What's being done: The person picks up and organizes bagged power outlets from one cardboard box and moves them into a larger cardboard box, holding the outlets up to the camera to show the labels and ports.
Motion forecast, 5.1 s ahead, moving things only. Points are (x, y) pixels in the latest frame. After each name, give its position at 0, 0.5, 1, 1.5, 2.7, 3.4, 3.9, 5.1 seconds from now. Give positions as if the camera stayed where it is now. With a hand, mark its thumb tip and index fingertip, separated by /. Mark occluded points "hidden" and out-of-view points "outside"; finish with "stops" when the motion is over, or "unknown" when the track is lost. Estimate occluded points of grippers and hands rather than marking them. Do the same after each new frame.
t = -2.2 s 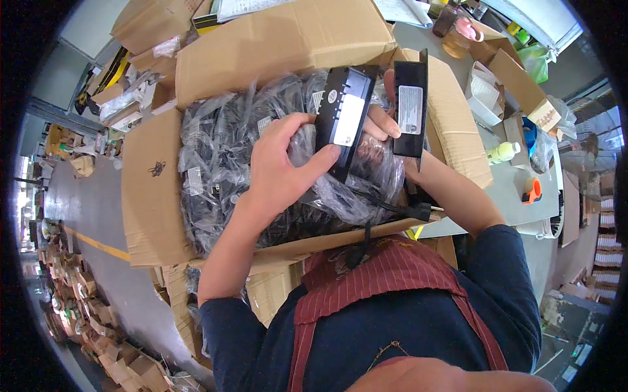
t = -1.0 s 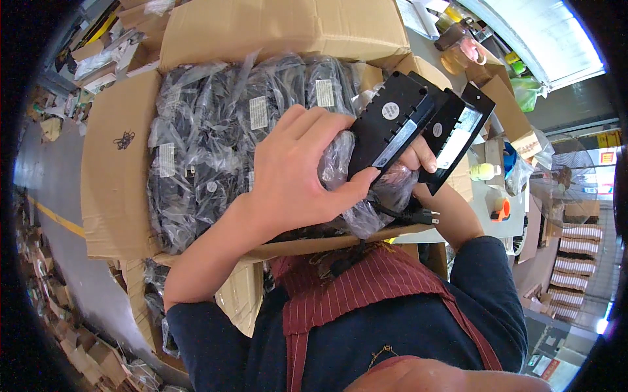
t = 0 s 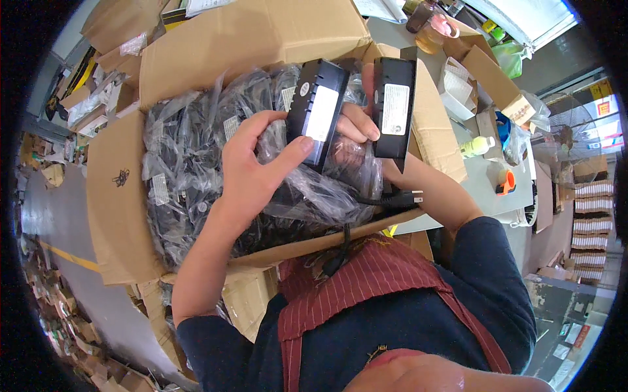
left hand: (308, 143)/(288, 122) (301, 150)/(286, 119) (299, 151)/(286, 119) stops
right hand: (375, 80)/(379, 137) (377, 93)/(372, 135) (374, 92)/(370, 132) (380, 96)/(369, 134) (377, 100)/(365, 131) stops

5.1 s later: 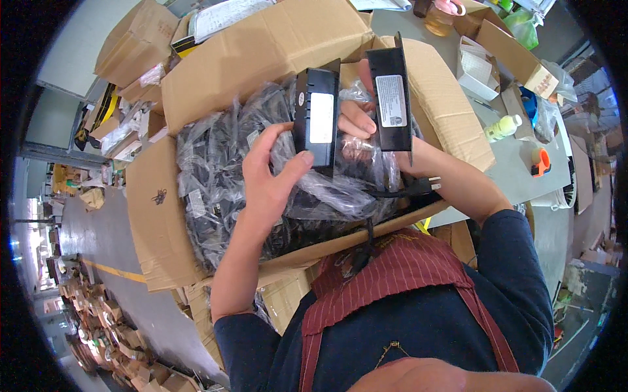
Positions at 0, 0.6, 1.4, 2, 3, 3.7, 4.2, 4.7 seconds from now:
right hand: (379, 98)/(372, 129) (378, 101)/(370, 127) (379, 105)/(371, 127) (375, 99)/(368, 128) (377, 96)/(372, 127) (378, 97)/(371, 127) (378, 101)/(370, 127) (372, 126)/(370, 129)

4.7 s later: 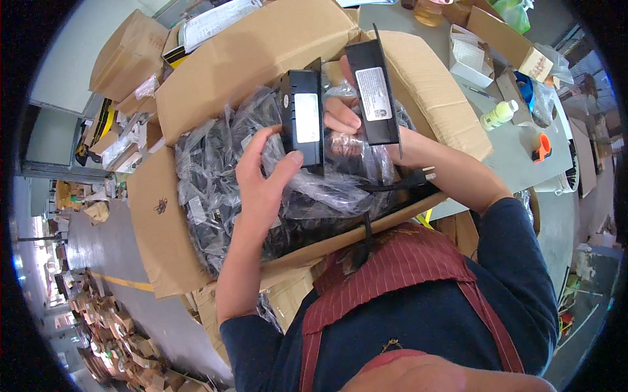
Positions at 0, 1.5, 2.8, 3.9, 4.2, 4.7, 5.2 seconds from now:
black power outlet in clear plastic bag: (303, 118) (302, 117) (245, 95) (184, 107) (187, 102) (209, 129) (220, 142)
black power outlet with cord and loose bag: (373, 93) (370, 92) (323, 73) (353, 84) (361, 92) (426, 93) (426, 93)
left hand: (298, 155)/(285, 132) (298, 154)/(283, 133) (253, 134)/(239, 114) (200, 138)/(195, 121) (202, 138)/(194, 121) (219, 165)/(199, 142) (233, 177)/(204, 151)
right hand: (357, 123)/(357, 125) (357, 95)/(355, 123) (338, 39)/(302, 67) (366, 49)/(360, 47) (355, 60)/(354, 25) (322, 159)/(319, 151) (306, 182)/(301, 177)

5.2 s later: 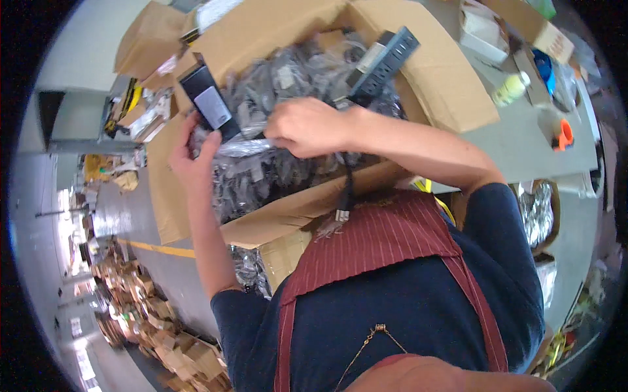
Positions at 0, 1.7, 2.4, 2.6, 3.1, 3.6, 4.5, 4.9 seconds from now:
black power outlet in clear plastic bag: (210, 104) (274, 122) (281, 125) (276, 132) (264, 138) (293, 133) (248, 152) (248, 156)
left hand: (218, 132)/(198, 112) (268, 157)/(275, 149) (258, 137)/(262, 121) (228, 115)/(232, 100) (207, 118)/(220, 93) (309, 147)/(294, 121) (244, 206)/(247, 187) (244, 199)/(242, 182)
right hand: (287, 139)/(283, 135) (313, 106)/(304, 102) (335, 111)/(323, 103) (325, 119)/(316, 110) (294, 85)/(290, 88) (337, 64)/(353, 83) (316, 115)/(333, 121) (312, 118)/(326, 124)

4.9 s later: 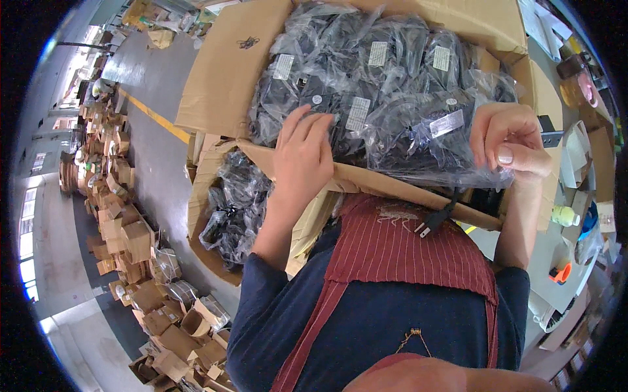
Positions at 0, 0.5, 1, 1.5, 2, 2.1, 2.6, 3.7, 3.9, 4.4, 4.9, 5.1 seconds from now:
black power outlet in clear plastic bag: (278, 83) (278, 83) (278, 83) (278, 83) (279, 76) (274, 74) (258, 68) (264, 66) (265, 67) (269, 67) (276, 78) (275, 79)
left hand: (318, 136)/(330, 118) (364, 167)/(369, 157) (374, 171)/(382, 159) (285, 96)/(286, 75) (285, 90)/(269, 78) (280, 89)/(263, 81) (245, 81)/(238, 87) (246, 82)/(238, 94) (248, 83)/(241, 93) (260, 82)/(252, 91) (253, 77)/(245, 85) (258, 76)/(249, 85)
right hand: (507, 159)/(496, 162) (503, 168)/(493, 170) (490, 172)/(483, 173) (473, 175)/(472, 171) (464, 165)/(440, 125) (464, 164)/(437, 114) (458, 154)/(437, 90) (449, 156)/(431, 100) (449, 170)/(428, 126) (446, 219)/(433, 198) (445, 225)/(435, 202) (443, 226)/(431, 201)

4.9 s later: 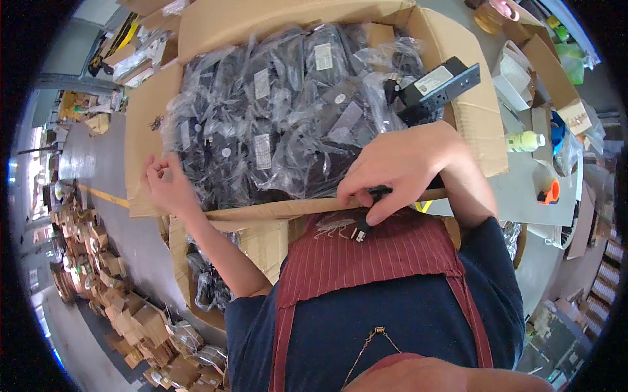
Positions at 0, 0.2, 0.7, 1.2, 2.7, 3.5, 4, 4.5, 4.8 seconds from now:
black power outlet in clear plastic bag: (329, 132) (329, 132) (329, 132) (329, 132) (368, 130) (366, 127) (377, 124) (393, 107) (399, 103)
left hand: (170, 155)/(167, 165) (172, 153)/(169, 164) (189, 147)/(184, 151) (336, 146)/(345, 117) (341, 161)/(353, 143) (294, 149)/(301, 140) (232, 230)/(229, 223) (229, 266)/(211, 261) (227, 262)/(225, 259)
right hand: (374, 224)/(360, 204) (374, 226)/(357, 205) (380, 235)/(354, 213) (381, 229)/(360, 210) (384, 102)/(374, 96) (376, 93)/(392, 96) (371, 83)/(399, 89) (376, 70)/(399, 75) (385, 63)/(405, 72)

